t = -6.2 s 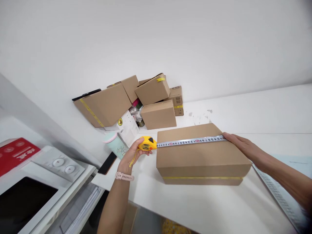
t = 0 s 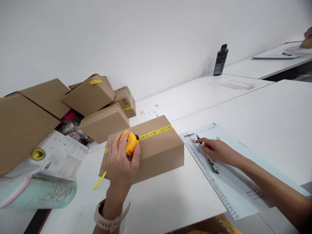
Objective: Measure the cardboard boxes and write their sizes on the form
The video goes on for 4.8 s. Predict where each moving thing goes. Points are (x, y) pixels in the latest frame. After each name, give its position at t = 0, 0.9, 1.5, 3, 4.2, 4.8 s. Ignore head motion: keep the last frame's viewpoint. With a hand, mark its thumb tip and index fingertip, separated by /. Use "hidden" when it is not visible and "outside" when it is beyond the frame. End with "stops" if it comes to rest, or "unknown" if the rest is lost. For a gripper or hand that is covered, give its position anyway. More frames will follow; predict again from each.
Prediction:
yellow tape measure: (130, 142) (129, 136) stops
black and clear pen: (208, 155) (222, 135) (223, 143) stops
left hand: (137, 143)/(130, 132) (223, 182)/(210, 162) stops
right hand: (201, 147)/(196, 145) (200, 143)/(202, 147) (200, 148)/(207, 153) stops

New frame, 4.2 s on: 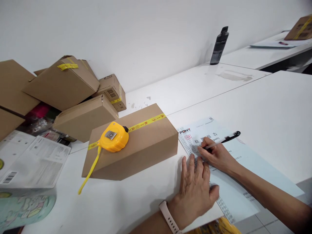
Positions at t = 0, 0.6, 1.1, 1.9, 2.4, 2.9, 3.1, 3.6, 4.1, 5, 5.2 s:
yellow tape measure: (114, 137) (114, 137) (114, 137) (114, 137) (117, 134) (125, 143) (172, 211) (88, 202) (59, 164) (90, 166) (81, 161)
flat cardboard box with yellow tape stripe: (132, 142) (132, 142) (132, 142) (132, 142) (132, 142) (132, 142) (132, 142) (132, 142) (132, 142) (136, 155) (128, 169)
black and clear pen: (222, 141) (222, 141) (223, 140) (218, 152) (199, 159) stops
left hand: (219, 185)/(207, 161) (219, 185)/(207, 161) (219, 184)/(207, 162) (220, 186)/(207, 163) (136, 152)/(122, 142) (136, 159)/(116, 141) outside/(172, 196) outside/(69, 188) (28, 169)/(53, 155) (63, 175)/(83, 156) (46, 169)/(70, 152)
right hand: (196, 147)/(204, 152) (197, 147)/(205, 151) (198, 146)/(205, 150) (208, 140)/(200, 136) (212, 135)/(204, 129) (213, 133)/(208, 129) (213, 150)/(200, 152) (210, 142)/(209, 145) (160, 108)/(170, 112) (159, 128)/(169, 128) (161, 107)/(160, 100)

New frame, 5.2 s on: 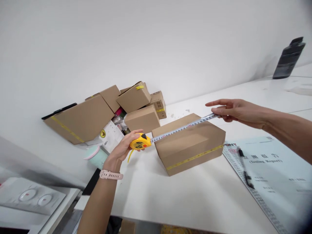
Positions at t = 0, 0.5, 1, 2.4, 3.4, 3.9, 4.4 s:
yellow tape measure: (141, 142) (131, 149) (140, 150) (215, 176) (230, 190) (142, 176) (150, 179)
left hand: (141, 134)/(144, 131) (133, 140)/(136, 139) (140, 142)/(145, 142) (195, 157)/(202, 152) (215, 170)/(210, 158) (136, 161)/(145, 158) (145, 168)/(151, 159)
right hand: (209, 112)/(206, 108) (200, 119)/(201, 118) unknown

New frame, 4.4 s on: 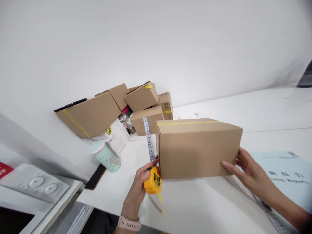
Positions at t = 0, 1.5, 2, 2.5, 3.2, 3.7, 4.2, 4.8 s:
yellow tape measure: (153, 181) (229, 216) (226, 225) (227, 230) (132, 190) (148, 207) (158, 172) (167, 142)
flat cardboard box with yellow tape stripe: (197, 150) (190, 155) (190, 155) (190, 155) (190, 155) (192, 168) (181, 151) (181, 151)
black and clear pen: (267, 206) (267, 206) (267, 206) (267, 206) (267, 206) (267, 206) (267, 206) outside
left hand: (151, 171)/(156, 162) (227, 221)/(230, 197) unknown
right hand: (224, 161)/(226, 143) (178, 127)/(188, 132) (178, 128)/(188, 132) (209, 121)/(210, 120) (228, 128)/(216, 130) (239, 185)/(240, 148) (253, 165)/(260, 169) (292, 167)/(290, 170)

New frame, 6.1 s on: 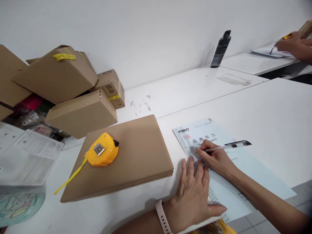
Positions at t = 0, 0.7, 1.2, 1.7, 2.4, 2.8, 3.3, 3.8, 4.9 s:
left hand: (232, 211)/(208, 167) (234, 212)/(207, 166) (239, 216)/(207, 167) unknown

